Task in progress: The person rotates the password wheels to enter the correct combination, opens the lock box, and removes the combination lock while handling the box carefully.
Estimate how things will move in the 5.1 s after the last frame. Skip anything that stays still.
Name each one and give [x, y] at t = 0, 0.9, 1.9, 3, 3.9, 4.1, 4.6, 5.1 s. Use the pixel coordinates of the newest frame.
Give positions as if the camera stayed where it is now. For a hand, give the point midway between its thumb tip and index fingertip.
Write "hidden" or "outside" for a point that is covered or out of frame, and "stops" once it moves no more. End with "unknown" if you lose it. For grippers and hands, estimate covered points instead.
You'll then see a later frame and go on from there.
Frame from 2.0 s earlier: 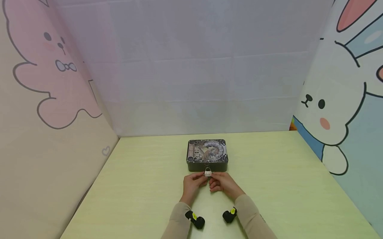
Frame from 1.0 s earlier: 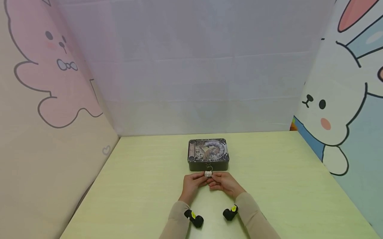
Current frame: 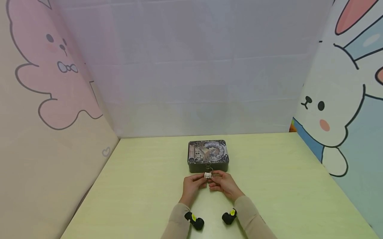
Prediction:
small silver combination padlock: [208, 175] [208, 175] [213, 176] [221, 191] [224, 199] stops
left hand: [205, 177] [204, 175] [210, 177] [218, 194] [221, 203] stops
right hand: [210, 176] [210, 177] [215, 177] [222, 192] [226, 200] stops

